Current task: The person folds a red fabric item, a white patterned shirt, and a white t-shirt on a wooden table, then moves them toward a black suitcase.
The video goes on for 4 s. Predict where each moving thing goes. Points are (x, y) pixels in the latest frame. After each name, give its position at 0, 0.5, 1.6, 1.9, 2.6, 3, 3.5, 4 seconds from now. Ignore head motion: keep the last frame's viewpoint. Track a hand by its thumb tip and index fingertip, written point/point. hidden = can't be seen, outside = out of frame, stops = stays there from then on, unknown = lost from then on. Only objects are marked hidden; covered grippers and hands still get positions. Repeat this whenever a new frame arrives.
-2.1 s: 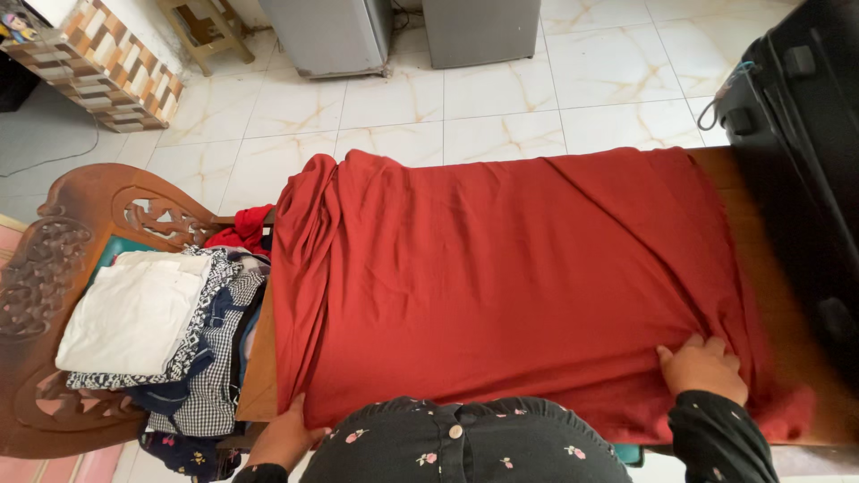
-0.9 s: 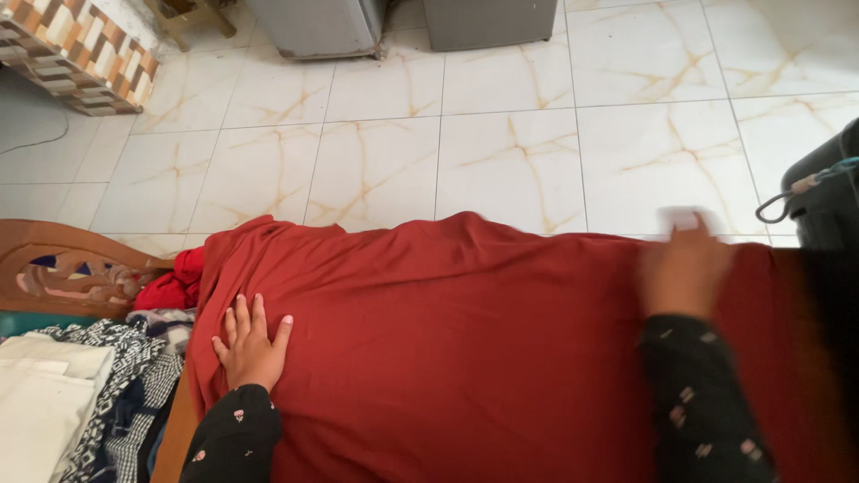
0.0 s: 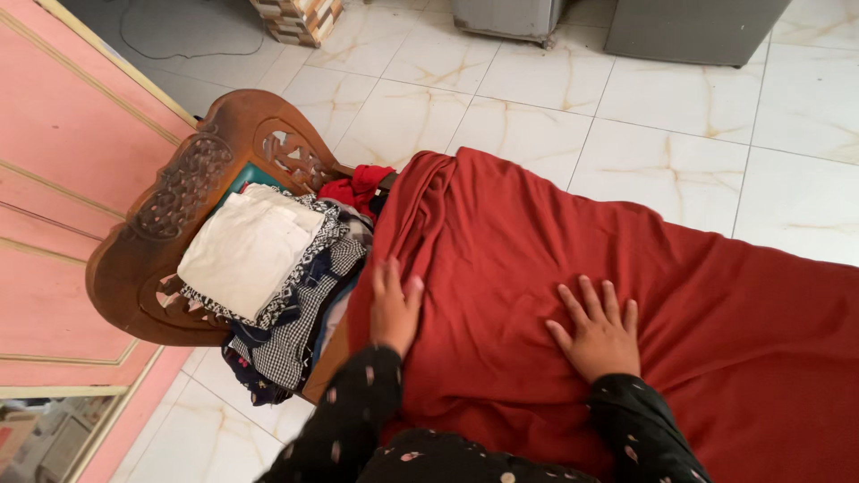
red long-sleeved garment: (570, 322) (492, 307) (554, 387) (554, 429) (534, 442) (551, 371) (556, 348) (556, 324)
left hand: (416, 281)/(391, 260) (191, 257)/(206, 254) (387, 463)/(389, 429) (381, 452)/(371, 437) outside (313, 358)/(311, 353) (459, 322)/(463, 296) (501, 353)/(503, 310)
right hand: (548, 326)/(562, 285) (556, 328)/(569, 293) outside/(597, 463) outside outside outside (705, 423)/(740, 413) (795, 454)/(849, 443)

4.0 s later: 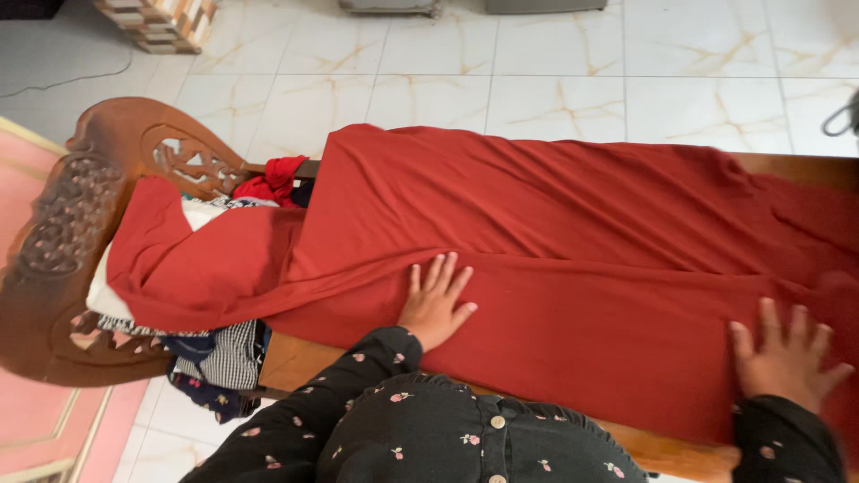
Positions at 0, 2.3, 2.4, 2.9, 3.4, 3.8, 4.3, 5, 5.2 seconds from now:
red long-sleeved garment: (517, 268) (268, 173) (207, 164) (294, 216) (353, 228) (349, 237) (441, 249) (521, 237) (525, 230)
left hand: (473, 307)/(465, 267) (161, 171)/(183, 165) (129, 158)/(151, 156) (155, 227)/(152, 214) (144, 245)/(149, 228) (123, 243)/(121, 229) (191, 235)/(183, 227) (470, 121)/(460, 133) (502, 122)/(492, 133)

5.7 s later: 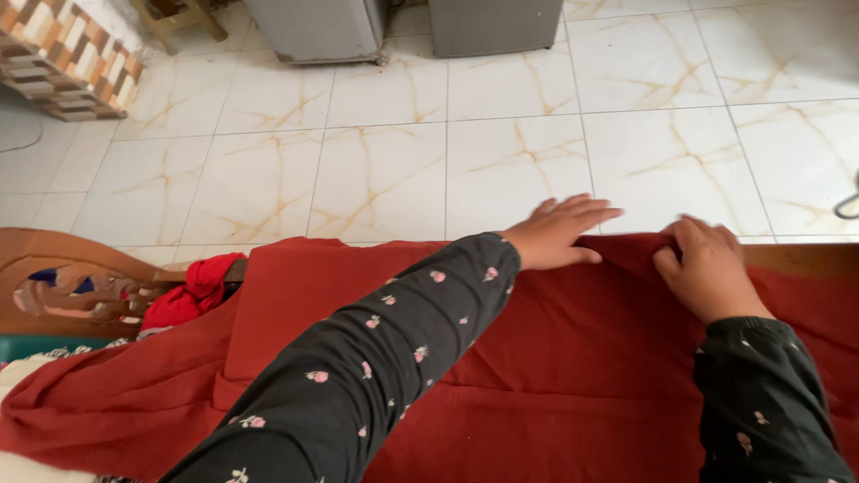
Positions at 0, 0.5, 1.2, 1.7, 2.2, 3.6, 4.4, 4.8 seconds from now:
red long-sleeved garment: (517, 369) (547, 387) (535, 467) (448, 446) (328, 458) (355, 430) outside (377, 477)
left hand: (596, 252)/(611, 211) (479, 240)/(475, 226) (398, 391)/(385, 379) outside/(410, 482) outside/(299, 472) (90, 335)/(97, 329) (17, 409)/(2, 393) (165, 458)/(173, 440)
right hand: (670, 251)/(673, 242) (832, 326)/(835, 303) outside outside/(757, 475) (305, 314)/(323, 296) outside/(195, 454) (167, 404)/(151, 384) outside

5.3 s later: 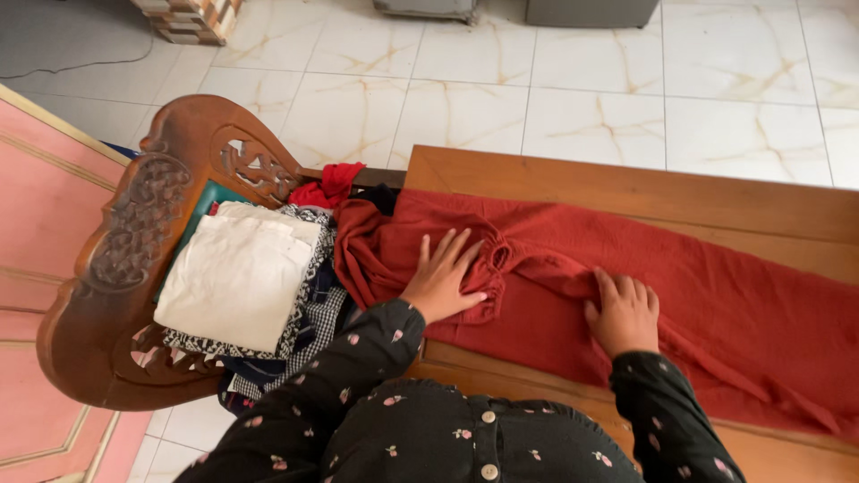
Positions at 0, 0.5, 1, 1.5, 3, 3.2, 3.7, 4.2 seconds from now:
red long-sleeved garment: (591, 295) (622, 315) (632, 320) (634, 290) (768, 396) (695, 372) (636, 357) (632, 360)
left hand: (484, 299)/(478, 244) (492, 264)/(490, 244) (517, 325)/(514, 276) (460, 280)/(450, 234) (503, 354)/(487, 315) (422, 303)/(452, 292) (425, 317)/(429, 305) (505, 346)/(510, 275)
right hand: (583, 311)/(595, 273) (635, 317)/(639, 310) (646, 359)/(665, 324) (782, 344)/(857, 329) outside (563, 373)/(544, 327) (728, 363)/(759, 332) (802, 338)/(844, 325)

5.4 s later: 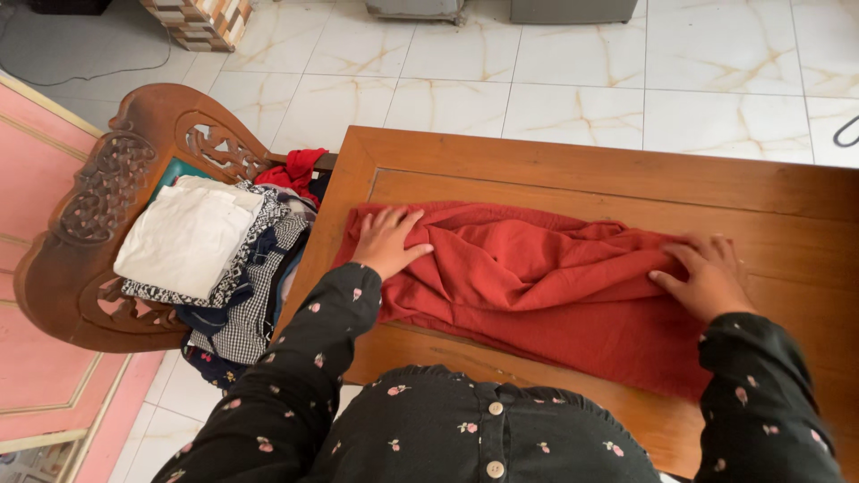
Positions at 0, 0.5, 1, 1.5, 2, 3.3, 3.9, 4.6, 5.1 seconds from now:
red long-sleeved garment: (537, 288) (547, 275) (534, 283) (531, 281) (549, 296) (456, 281) (468, 282) (847, 291) (838, 293)
left hand: (427, 247)/(416, 212) (390, 199)/(375, 185) (387, 295)/(412, 274) (438, 283)/(444, 244) (503, 282)/(495, 229) (419, 248)/(405, 211) (441, 328)/(438, 286) (591, 292)/(587, 258) (631, 277)/(621, 248)
right hand: (661, 278)/(670, 250) (651, 223)/(669, 204) (602, 355)/(623, 299) (643, 285)/(660, 249) (705, 308)/(748, 307) (494, 288)/(514, 250) (448, 322)/(445, 279) (743, 280)/(789, 256) (792, 257)/(854, 238)

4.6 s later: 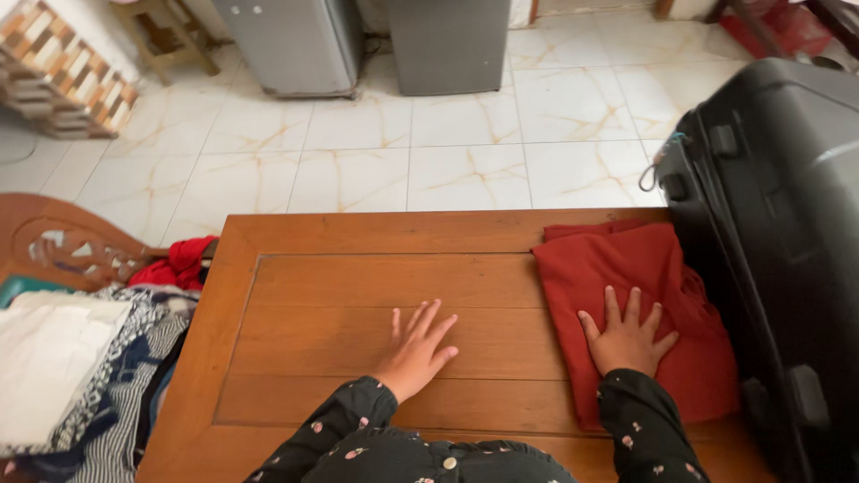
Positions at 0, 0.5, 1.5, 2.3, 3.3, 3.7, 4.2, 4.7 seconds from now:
red long-sleeved garment: (631, 319) (630, 320) (659, 315) hidden (580, 298) stops
off-white shirt: (51, 369) (51, 369) (51, 369) (55, 350) (387, 327) (426, 338) (399, 296) (405, 305)
left hand: (453, 349)/(449, 316) (479, 331)/(473, 304) (561, 314)/(553, 280) (83, 358)/(55, 337) (235, 298)/(249, 285) (333, 300)/(311, 269) (227, 322)/(228, 305) (290, 312)/(294, 294)
right hand: (581, 314)/(612, 289) (614, 289)/(653, 267) (581, 320)/(605, 279) (281, 318)/(284, 288) (438, 296)/(446, 287) (468, 345)/(499, 309) (484, 370)/(458, 360) (490, 309)/(487, 272)

